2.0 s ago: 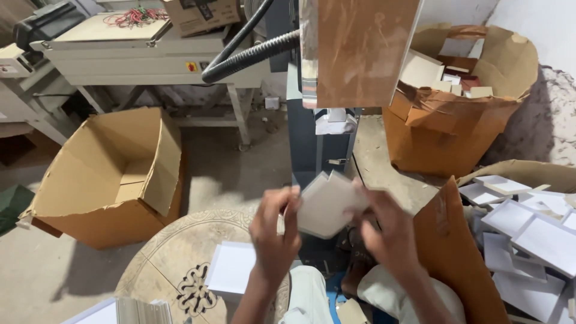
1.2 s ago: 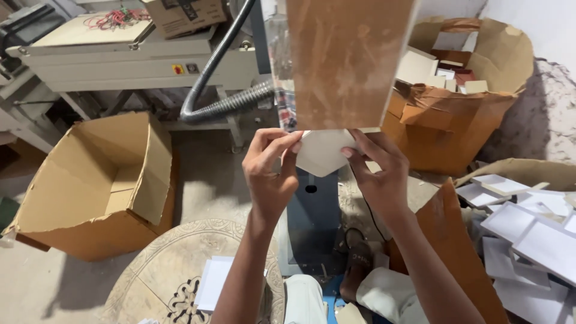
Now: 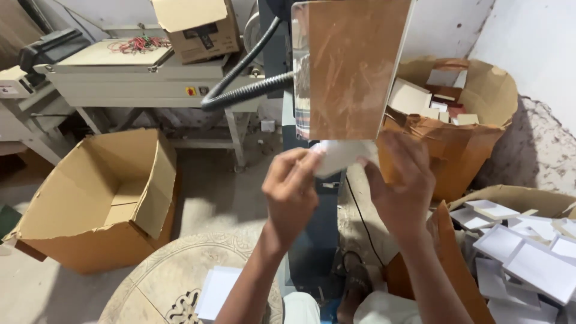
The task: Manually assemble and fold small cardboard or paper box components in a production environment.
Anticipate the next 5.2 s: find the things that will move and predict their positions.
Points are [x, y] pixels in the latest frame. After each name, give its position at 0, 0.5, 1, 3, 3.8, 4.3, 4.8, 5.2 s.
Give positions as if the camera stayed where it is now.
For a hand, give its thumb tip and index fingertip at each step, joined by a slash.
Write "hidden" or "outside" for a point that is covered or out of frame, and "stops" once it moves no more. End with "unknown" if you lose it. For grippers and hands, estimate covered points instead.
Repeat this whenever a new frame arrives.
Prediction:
shallow white cardboard box tray: [342, 156] [329, 165] [329, 170] [553, 234] hidden hidden hidden hidden
shallow white cardboard box tray: hidden hidden hidden hidden [490, 235] [491, 242] [480, 263] [480, 263]
left hand: [313, 165]/[323, 154] [300, 165]/[306, 152] [298, 163]/[302, 153] [259, 322]/[249, 296] [251, 311]/[247, 300] [250, 313]/[248, 302] [243, 300]/[241, 297] [243, 300]/[237, 302]

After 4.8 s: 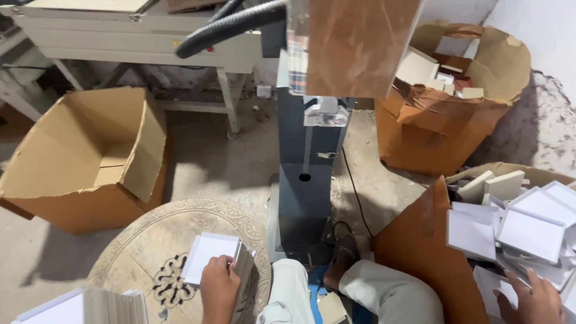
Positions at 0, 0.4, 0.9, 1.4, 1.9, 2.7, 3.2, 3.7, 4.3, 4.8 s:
shallow white cardboard box tray: [211, 257] [210, 256] [209, 257] [319, 191] [320, 135] [337, 146] [307, 255] stops
shallow white cardboard box tray: hidden hidden hidden [206, 258] [206, 258] [206, 258] [206, 258] [207, 260] [321, 135] [317, 128]
left hand: [233, 264]/[230, 260] [232, 264]/[226, 265] [226, 265]/[223, 266] [290, 199]/[286, 186] [286, 120]/[296, 105] [288, 123]/[293, 108] [244, 238]/[240, 231] [226, 272]/[226, 265] [289, 131]/[290, 120] [286, 121]/[293, 109]
right hand: [494, 291]/[504, 269] [366, 259]/[365, 239] [322, 274]/[313, 256] [340, 208]/[351, 177] [347, 129]/[348, 111] [345, 123]/[362, 95] [375, 211]/[375, 196] [362, 266]/[360, 249] [348, 139]/[356, 116] [347, 126]/[350, 115]

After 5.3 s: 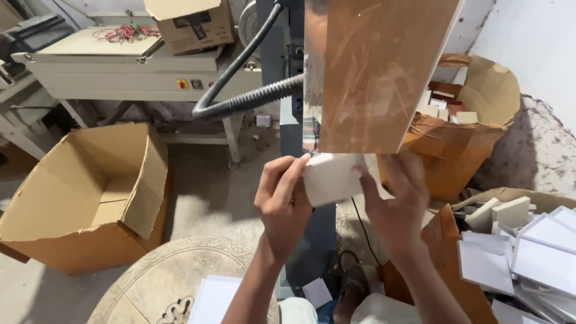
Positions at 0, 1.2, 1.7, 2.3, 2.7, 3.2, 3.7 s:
shallow white cardboard box tray: [335, 178] [352, 175] [331, 175] [328, 175] [329, 173] [346, 185] [346, 199]
left hand: [313, 176]/[315, 162] [319, 177]/[334, 169] [303, 170]/[307, 159] [297, 171]/[302, 157] [304, 172]/[307, 162] [314, 192]/[316, 174] [312, 211]/[322, 204]
right hand: [361, 170]/[380, 143] [360, 180]/[367, 162] [360, 173]/[364, 158] [353, 178]/[364, 156] [355, 179]/[363, 159] [379, 198]/[383, 193] [370, 229]/[395, 164]

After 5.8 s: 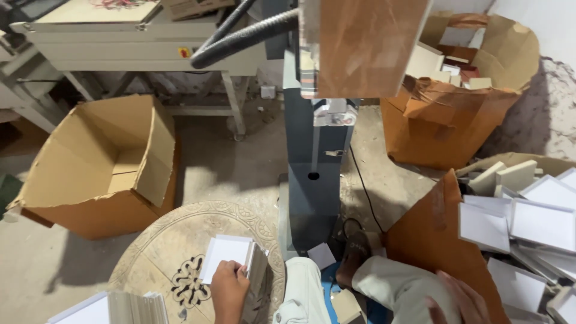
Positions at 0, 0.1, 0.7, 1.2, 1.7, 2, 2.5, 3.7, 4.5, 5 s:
shallow white cardboard box tray: [226, 258] [228, 252] [326, 124] [327, 125] [334, 130] [335, 122] [323, 124] [328, 127] [329, 130] [351, 184]
left hand: [242, 267]/[239, 269] [243, 265]/[241, 266] [297, 121]/[298, 104] [296, 120]/[302, 109] [296, 127]/[306, 112] [305, 122]/[309, 106] [295, 115]/[298, 103] [305, 119]/[312, 105] [302, 122]/[308, 107] [328, 211]/[312, 145]
right hand: [426, 292]/[440, 275] [406, 281]/[414, 261] [349, 125]/[357, 103] [351, 125]/[357, 108] [360, 121]/[374, 100] [354, 109]/[385, 77] [350, 113]/[365, 100] [351, 124]/[364, 103] [357, 123]/[366, 105] [378, 213]/[384, 197]

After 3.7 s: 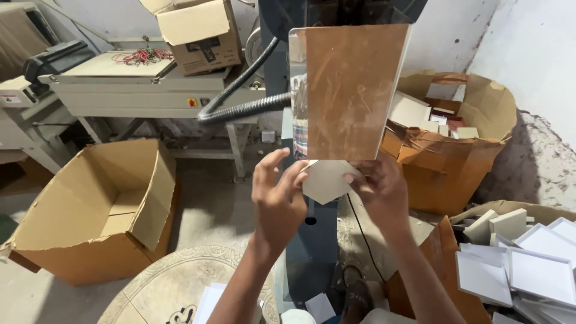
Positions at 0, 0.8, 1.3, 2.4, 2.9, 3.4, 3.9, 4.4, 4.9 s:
shallow white cardboard box tray: [326, 180] [326, 183] [347, 234] outside outside hidden hidden hidden hidden
shallow white cardboard box tray: [211, 304] [211, 304] [211, 304] [219, 319] [289, 309] [331, 188] [330, 182] [330, 182] [345, 182]
left hand: [303, 174]/[310, 162] [300, 176]/[306, 163] [326, 268]/[310, 199] outside [268, 321]/[266, 312] [304, 181]/[304, 165] [300, 179]/[309, 161] [306, 175]/[310, 161] [323, 186]/[333, 180]
right hand: [348, 178]/[359, 158] [353, 178]/[361, 162] [377, 270]/[381, 254] unknown

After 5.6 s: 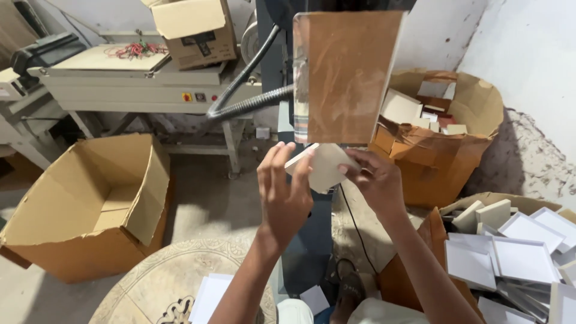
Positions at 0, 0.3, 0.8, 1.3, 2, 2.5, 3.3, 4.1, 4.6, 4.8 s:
shallow white cardboard box tray: [324, 167] [322, 171] [325, 171] [349, 258] [370, 293] outside hidden hidden hidden hidden
shallow white cardboard box tray: [211, 299] [211, 299] [211, 299] [211, 299] [211, 299] [211, 299] [268, 292] [325, 174] [340, 158] [326, 169]
left hand: [298, 168]/[308, 150] [296, 167]/[301, 156] [300, 172]/[298, 159] [323, 323]/[296, 212] outside/[325, 240] [244, 314]/[233, 311] [257, 306]/[253, 306] [298, 164]/[303, 153] [320, 171]/[326, 160] [297, 161]/[301, 147]
right hand: [342, 168]/[347, 152] [345, 167]/[351, 148] [346, 173]/[352, 157] [371, 308]/[376, 273] outside/[448, 236] unknown

